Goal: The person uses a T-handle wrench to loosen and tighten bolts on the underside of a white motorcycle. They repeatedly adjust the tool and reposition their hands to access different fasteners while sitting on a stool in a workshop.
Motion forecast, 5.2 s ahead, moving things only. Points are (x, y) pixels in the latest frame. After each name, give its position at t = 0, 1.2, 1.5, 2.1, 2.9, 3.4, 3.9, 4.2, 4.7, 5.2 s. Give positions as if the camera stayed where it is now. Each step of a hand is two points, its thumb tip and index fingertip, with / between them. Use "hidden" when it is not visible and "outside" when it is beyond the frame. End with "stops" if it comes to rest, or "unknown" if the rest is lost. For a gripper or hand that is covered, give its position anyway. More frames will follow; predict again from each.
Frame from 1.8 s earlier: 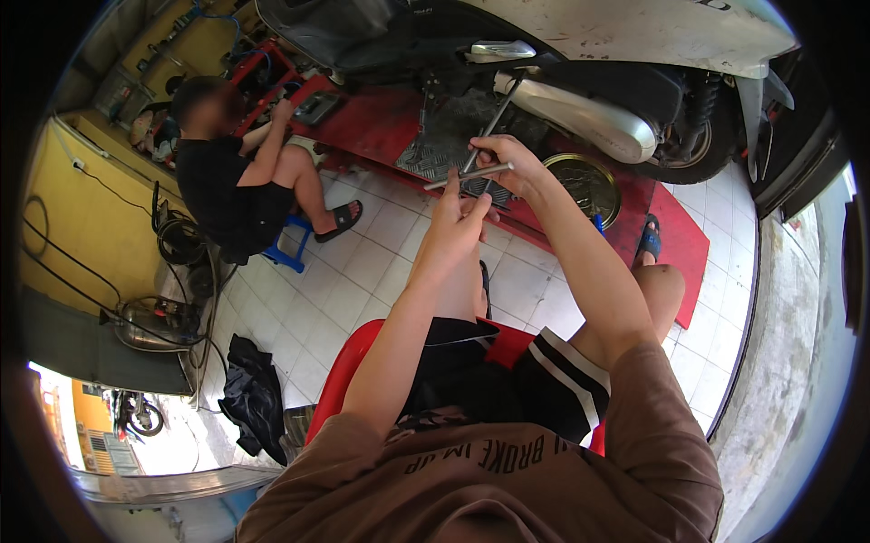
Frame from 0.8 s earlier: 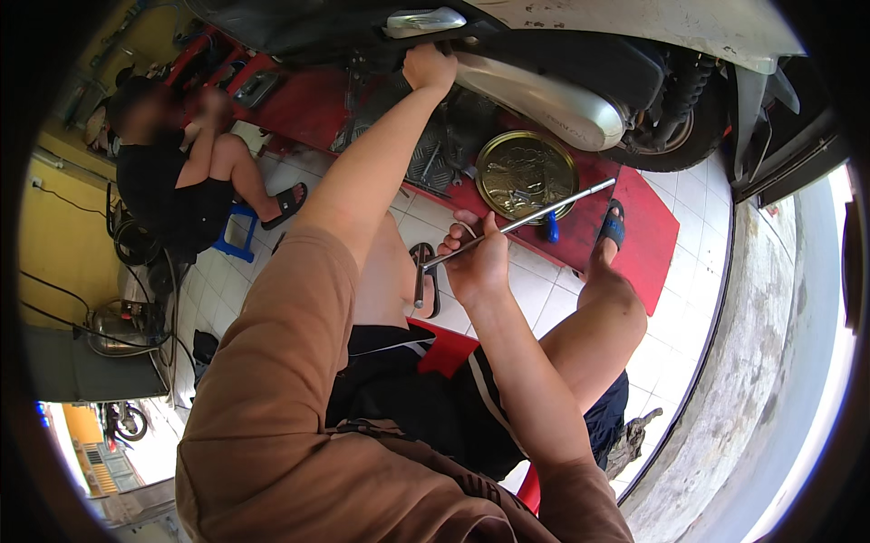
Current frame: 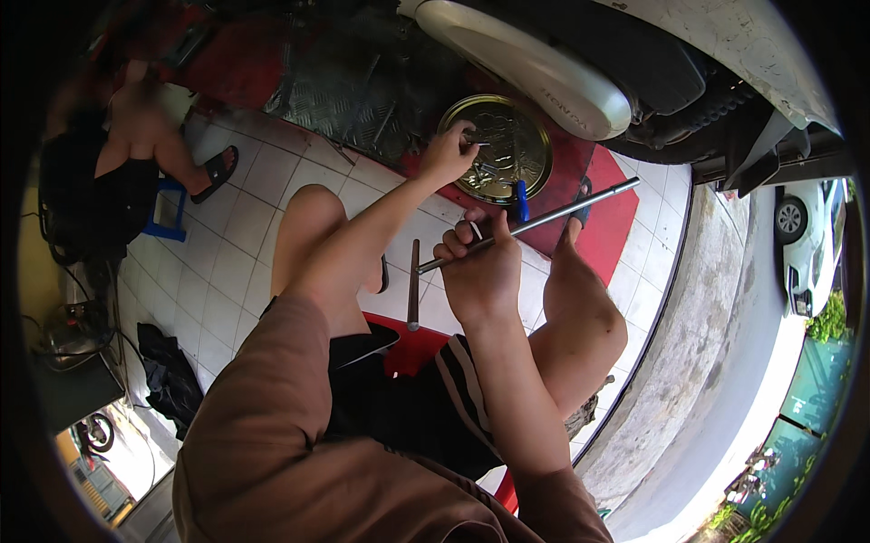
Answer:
steel T-handle wrench: (527, 225) (556, 319) (342, 166) (173, 152) (430, 193) (407, 136) (414, 136) (401, 140) (354, 130) (296, 113)
left hand: (478, 146)/(470, 127) (444, 391)/(406, 369) (319, 288)/(301, 288) (195, 219)/(204, 249) (400, 260)/(426, 297) (407, 178)/(427, 197) (400, 153)/(419, 164) (388, 161)/(395, 164) (343, 180)/(328, 152) (262, 144)/(295, 149)
right hand: (502, 212)/(473, 217) (719, 408)/(729, 359) (716, 405)/(718, 367) unknown

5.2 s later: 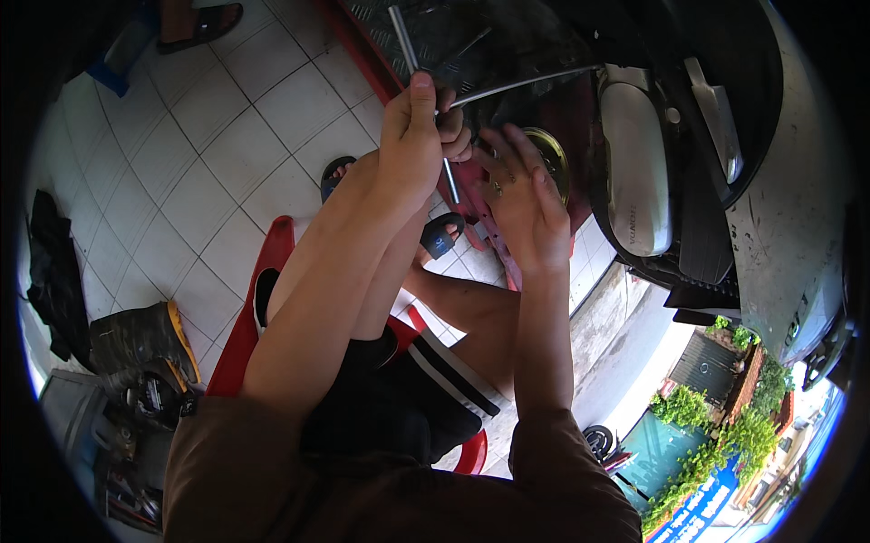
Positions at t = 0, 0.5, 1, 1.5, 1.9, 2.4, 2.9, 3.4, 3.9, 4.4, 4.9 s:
steel T-handle wrench: (506, 87) (539, 83) (526, 112) (545, 114) (543, 97) (531, 98) (534, 100) (552, 106) (546, 114) (536, 114) (531, 120)
left hand: (422, 72)/(454, 114) (432, 56)/(470, 78) (439, 97)/(411, 96) (509, 221)/(498, 207) (479, 198)/(471, 145) (459, 175)/(461, 127) (455, 173)/(437, 190) (467, 213)/(469, 153) (475, 249)/(482, 218) (451, 229)/(450, 174) (455, 185)/(444, 190)
right hand: (542, 162)/(507, 125) (508, 126)/(473, 93) (507, 120)/(479, 120) (515, 114)/(485, 123) (525, 91)/(499, 95) (500, 90)/(478, 100) (480, 114)/(453, 112) (507, 108)/(486, 109) (532, 118)/(507, 115) (520, 112)/(500, 115) (538, 112)/(519, 112)

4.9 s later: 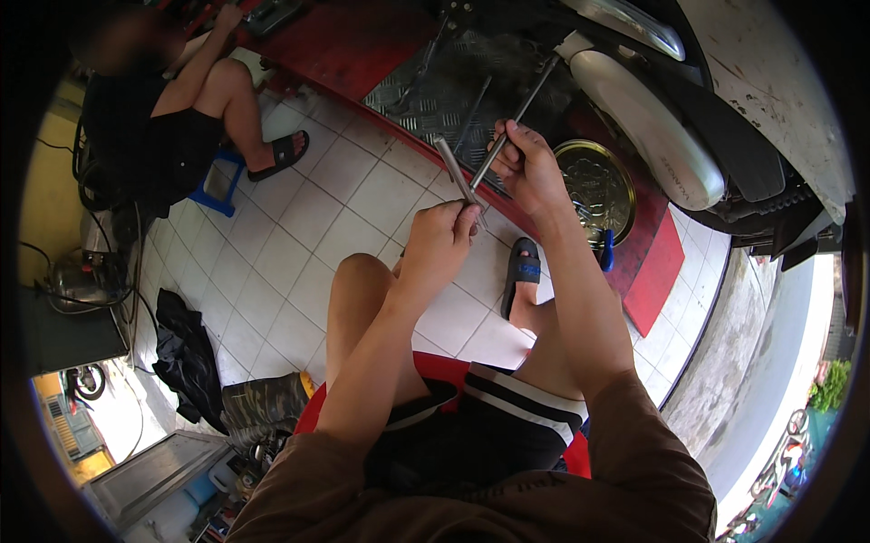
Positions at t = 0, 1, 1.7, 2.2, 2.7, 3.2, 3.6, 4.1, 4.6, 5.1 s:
left hand: (474, 206)/(474, 215) (479, 208)/(488, 199) (488, 225)/(488, 194) (466, 199)/(460, 171) (453, 189)/(444, 160) (470, 195)/(473, 199) (473, 207)/(473, 182) (470, 210)/(454, 174) (471, 208)/(461, 178) (471, 206)/(476, 186)
right hand: (509, 122)/(497, 130) (488, 133)/(476, 142) (500, 118)/(485, 123) (502, 113)/(490, 118) (519, 103)/(506, 107) (485, 146)/(471, 150) (487, 128)/(474, 138) (501, 120)/(489, 132) (506, 117)/(491, 128) (513, 112)/(497, 121)

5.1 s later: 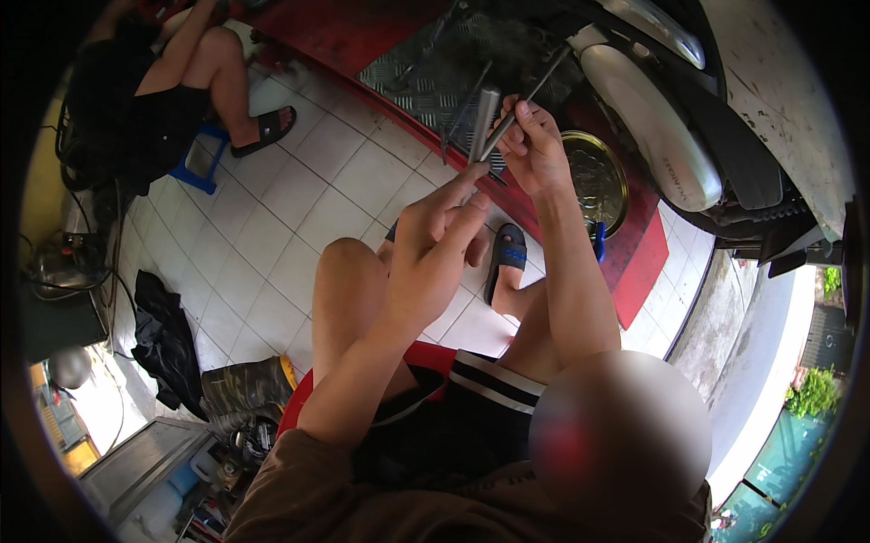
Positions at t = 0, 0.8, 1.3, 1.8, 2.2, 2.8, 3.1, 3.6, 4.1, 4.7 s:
steel T-handle wrench: (519, 110) (518, 107) (525, 117) (511, 115) (524, 119) (543, 133) (562, 187) (567, 221) (552, 217) (547, 225)
left hand: (482, 193)/(483, 171) (466, 193)/(454, 157) (565, 276)/(570, 220) (475, 182)/(468, 174) (497, 181)/(488, 200) (506, 192)/(493, 208) (540, 263)/(524, 256) (555, 294)/(552, 286) (540, 290)/(533, 287) (540, 298)/(528, 292)
right hand: (524, 98)/(505, 106) (519, 96)/(503, 103) (538, 94)/(523, 108) (526, 97)/(514, 103) (550, 81)/(534, 78) (579, 48)/(573, 54) (573, 115)/(571, 118) (596, 158)/(593, 164) (576, 153)/(577, 159) (560, 165)/(563, 170)

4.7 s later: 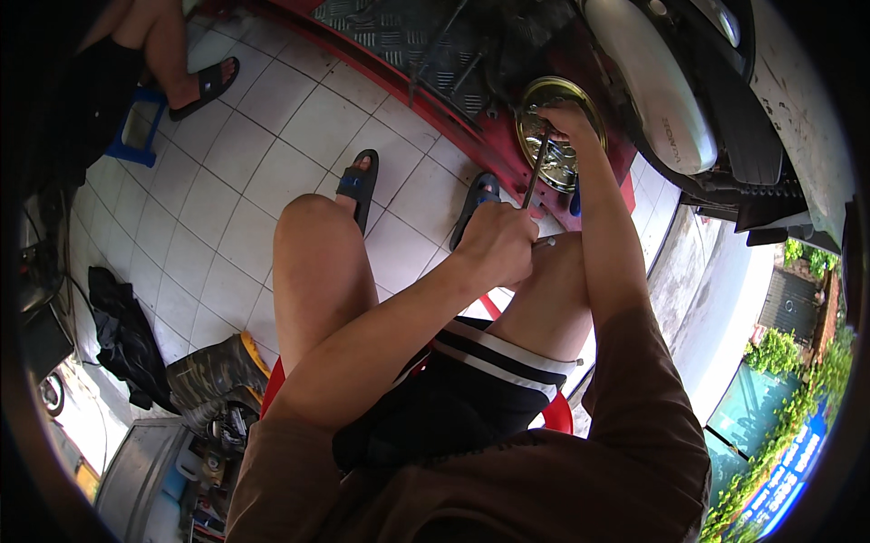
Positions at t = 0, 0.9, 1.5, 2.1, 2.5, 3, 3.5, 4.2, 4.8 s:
steel T-handle wrench: (534, 176) (526, 182) (529, 169) (533, 158) stops
left hand: (527, 256)/(513, 250) (511, 259)/(508, 253) (512, 244)/(508, 243) (514, 243)/(508, 241) (515, 238)/(509, 237) (510, 240)/(506, 238) stops
right hand: (538, 111)/(540, 117) (523, 121)/(528, 130) (543, 97)/(543, 101) (556, 90)/(545, 95) (560, 93)/(547, 93) stops

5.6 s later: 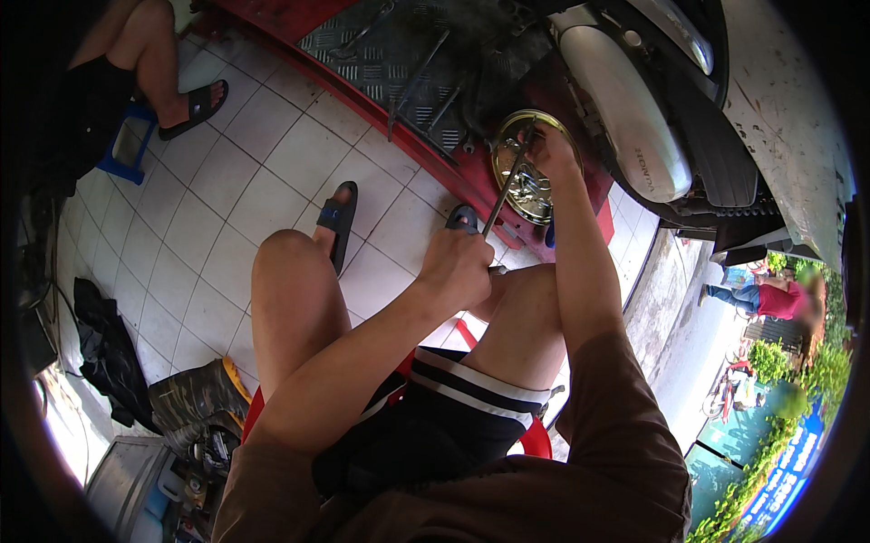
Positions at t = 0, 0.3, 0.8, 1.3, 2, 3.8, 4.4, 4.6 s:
steel T-handle wrench: (506, 189) (506, 189) (504, 190) (504, 191) (498, 194) (596, 427) (593, 486) (568, 459)
small metal bolt: hidden hidden hidden hidden hidden (719, 335) (746, 386) (731, 359)
left hand: (481, 268)/(484, 265) (480, 268)/(483, 265) (479, 270)/(478, 270) (476, 273)/(479, 272) (478, 280)/(476, 278) (517, 485)/(524, 497) (494, 539)/(496, 527) (490, 507)/(494, 501)
right hand: (537, 123)/(527, 125) (538, 123)/(528, 125) (536, 123)/(527, 124) (535, 123)/(525, 123) (517, 121)/(512, 124) (725, 335)/(725, 341) (741, 377)/(745, 395) (725, 348)/(729, 366)

